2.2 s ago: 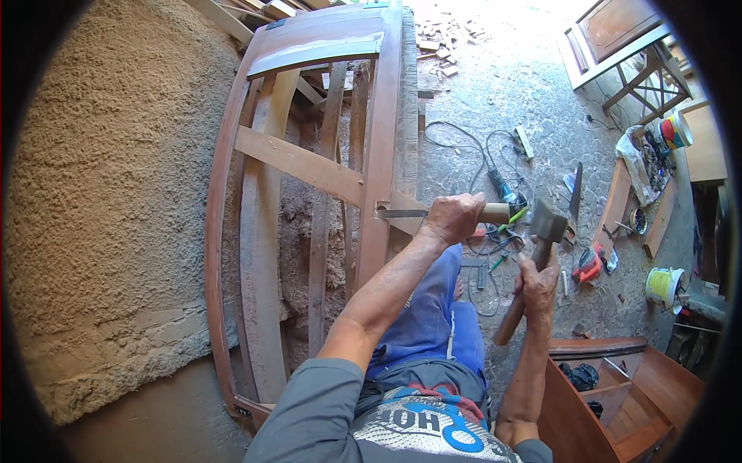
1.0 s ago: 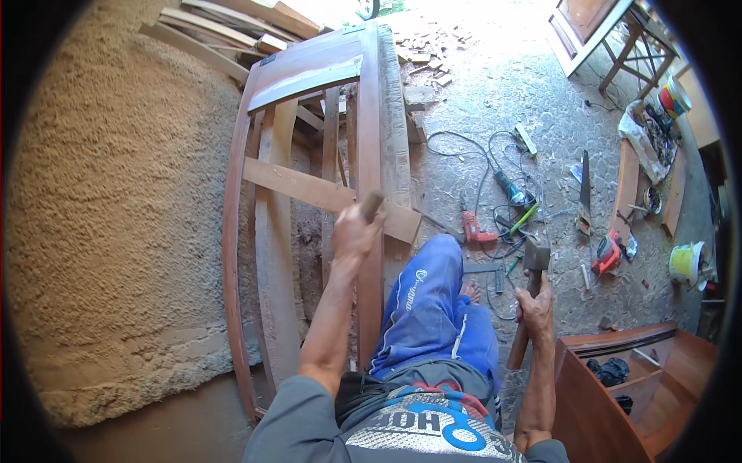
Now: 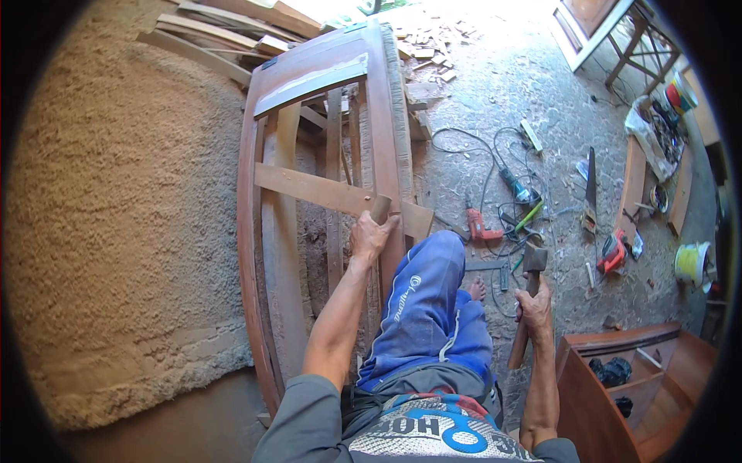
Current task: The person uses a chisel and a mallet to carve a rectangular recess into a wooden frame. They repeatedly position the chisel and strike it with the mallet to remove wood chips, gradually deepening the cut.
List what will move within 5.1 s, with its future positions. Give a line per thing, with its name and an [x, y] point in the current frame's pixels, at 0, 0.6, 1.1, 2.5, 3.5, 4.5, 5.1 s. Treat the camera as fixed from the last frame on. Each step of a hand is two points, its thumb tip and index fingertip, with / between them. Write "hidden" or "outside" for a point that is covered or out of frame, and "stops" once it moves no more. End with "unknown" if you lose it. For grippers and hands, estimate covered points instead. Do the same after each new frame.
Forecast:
wooden-handled chisel: [378, 214] [458, 218] [460, 204] [463, 200] [427, 218] [460, 210] [460, 215]
hatchet-style mallet with wooden handle: [530, 295] [527, 312] [529, 315] [536, 241] [515, 308] [536, 257] [528, 256]
left hand: [399, 219]/[378, 222] [479, 214]/[472, 208] [481, 198]/[476, 193] [478, 198]/[478, 195] [444, 209]/[438, 207] [479, 202]/[475, 200] [485, 218]/[483, 211]
right hand: [519, 291]/[526, 275] [516, 304]/[524, 291] [518, 306]/[526, 292] [519, 239]/[526, 220] [502, 301]/[510, 285] [522, 240]/[531, 222] [515, 250]/[522, 233]

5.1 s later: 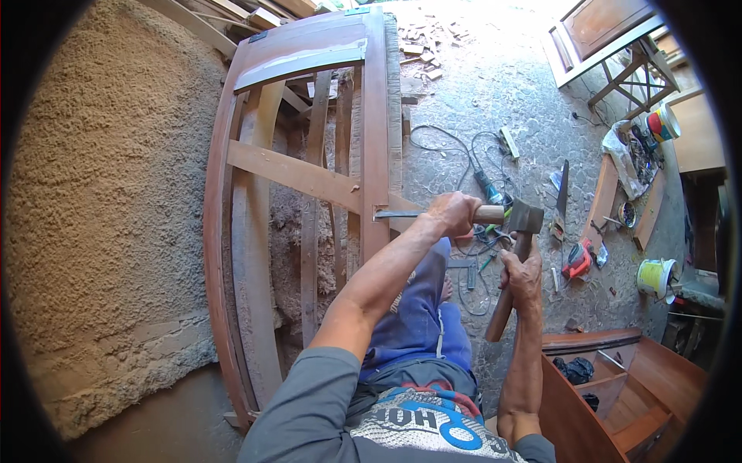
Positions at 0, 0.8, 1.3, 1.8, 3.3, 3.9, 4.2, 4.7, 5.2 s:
wooden-handled chisel: [448, 214] [449, 201] [437, 191] [370, 192] [351, 159] [344, 160] [353, 168] [367, 175] [348, 172]
hatchet-style mallet with wooden handle: [517, 259] [525, 255] [514, 260] [497, 314] [490, 319] [488, 321] [488, 321] [463, 262] [406, 210]
left hand: [472, 219]/[471, 212] [469, 196]/[468, 194] [459, 186]/[460, 184] [377, 202]/[369, 196] [378, 143]/[365, 143] [369, 143]/[357, 146] [379, 158]/[369, 158] [395, 167]/[387, 171] [367, 169]/[361, 161]
right hand: [505, 253]/[511, 237] [511, 241]/[519, 226] [502, 253]/[509, 237] [486, 309]/[493, 295] [475, 317]/[484, 296] [470, 317]/[481, 297] [471, 317]/[480, 297] [453, 281]/[473, 235] [426, 230]/[420, 199]

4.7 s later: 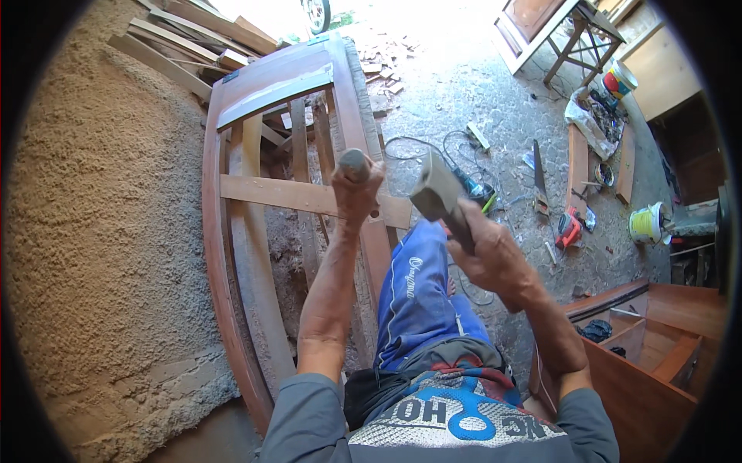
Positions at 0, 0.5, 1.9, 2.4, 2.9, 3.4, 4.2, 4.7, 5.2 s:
wooden-handled chisel: [358, 176] [341, 177] [358, 180] [322, 192] [348, 175] [348, 175] [336, 181] [328, 184] [354, 178]
hatchet-style mallet with wooden handle: [459, 225] [400, 193] [445, 206] [413, 200] [442, 205] [433, 208] [418, 159] [434, 213] [466, 228]
left hand: [381, 164]/[374, 170] [357, 171]/[350, 165] [378, 169]/[368, 171] [339, 176]/[332, 174] [368, 163]/[362, 167] [368, 163]/[362, 170] [374, 170]/[363, 164] [343, 167]/[334, 166] [383, 167]/[361, 158]
right hand: [454, 244]/[461, 199] [421, 206]/[410, 181] [440, 220]/[439, 173] [427, 213]/[422, 190] [439, 216]/[439, 183] [432, 224]/[430, 188] [419, 190]/[409, 135] [441, 230]/[438, 202] [456, 241]/[457, 207]

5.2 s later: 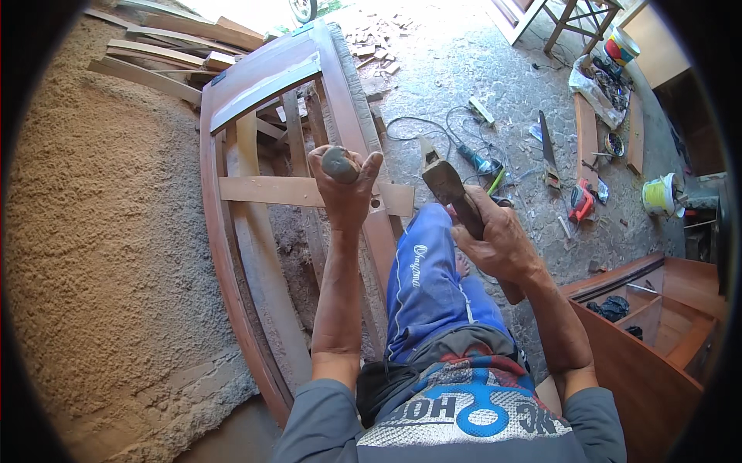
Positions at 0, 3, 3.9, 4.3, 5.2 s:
wooden-handled chisel: [344, 171] [342, 180] [333, 184] [327, 182] [330, 192]
hatchet-style mallet with wooden handle: [467, 216] [459, 212] [427, 211] [395, 181] [372, 190]
left hand: [375, 156]/[350, 149] [363, 166]/[356, 172] [357, 167]/[350, 172] [362, 173]/[353, 173] [363, 177]/[351, 164]
right hand: [457, 231]/[456, 194] [448, 228]/[446, 188] [422, 228]/[415, 188] [409, 198]/[394, 159] [384, 202]/[371, 181]

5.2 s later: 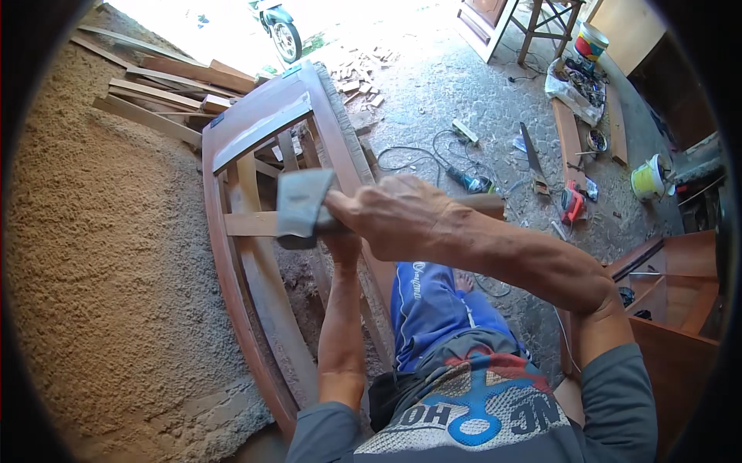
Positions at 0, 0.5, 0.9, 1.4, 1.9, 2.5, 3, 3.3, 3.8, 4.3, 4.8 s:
wooden-handled chisel: [324, 223] [326, 228] [329, 223] [331, 206] [333, 187] [437, 207] [427, 217] [425, 215] [424, 209] [423, 211] [417, 196]
hatchet-style mallet with wooden handle: [359, 213] [405, 235] [463, 245] [368, 209] [465, 242] [519, 281] [510, 283] [507, 280] [511, 257] [496, 219] [494, 226]
left hand: [353, 207]/[341, 196] [341, 215]/[333, 215] [343, 204]/[336, 210] [351, 216]/[342, 212] [356, 172]/[330, 170] [452, 207]/[448, 199] [442, 214]/[435, 210] [440, 212]/[433, 209] [439, 204]/[433, 201] [438, 207]/[430, 203] [434, 192]/[424, 191]
right hand: [371, 222]/[358, 205] [420, 248]/[410, 227] [459, 255]/[456, 227] [374, 215]/[371, 199] [452, 249]/[453, 221] [510, 274]/[514, 267] [502, 274]/[505, 271] [499, 271]/[501, 267] [501, 251]/[503, 242] [485, 220]/[485, 200] [481, 230]/[481, 214]

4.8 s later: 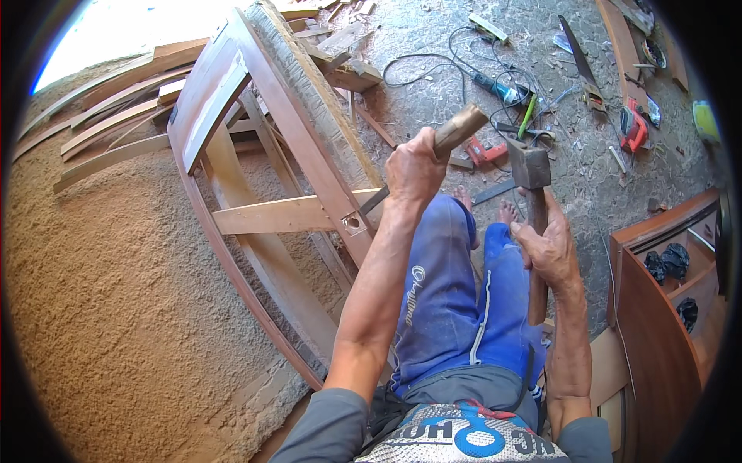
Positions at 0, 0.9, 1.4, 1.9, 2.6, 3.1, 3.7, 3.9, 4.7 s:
wooden-handled chisel: [423, 156] [435, 177] [436, 181] [434, 176] [437, 179] [439, 183] [438, 186] [437, 190] [445, 190]
hatchet-style mallet with wooden handle: [538, 220] [543, 235] [546, 215] [541, 230] [544, 233] [544, 229] [564, 210] [539, 220] [543, 240]
left hand: [450, 148]/[435, 148] [460, 168]/[447, 163] [459, 173]/[446, 169] [456, 169]/[444, 163] [457, 173]/[449, 169] [460, 174]/[452, 171] [460, 177]/[450, 174] [458, 181]/[450, 178] [464, 184]/[456, 179]
right hand: [517, 226]/[521, 192] [525, 240]/[529, 212] [528, 212]/[535, 174] [522, 236]/[526, 207] [524, 238]/[528, 205] [523, 234]/[528, 201] [547, 200]/[552, 172] [525, 209]/[527, 178] [525, 238]/[530, 213]

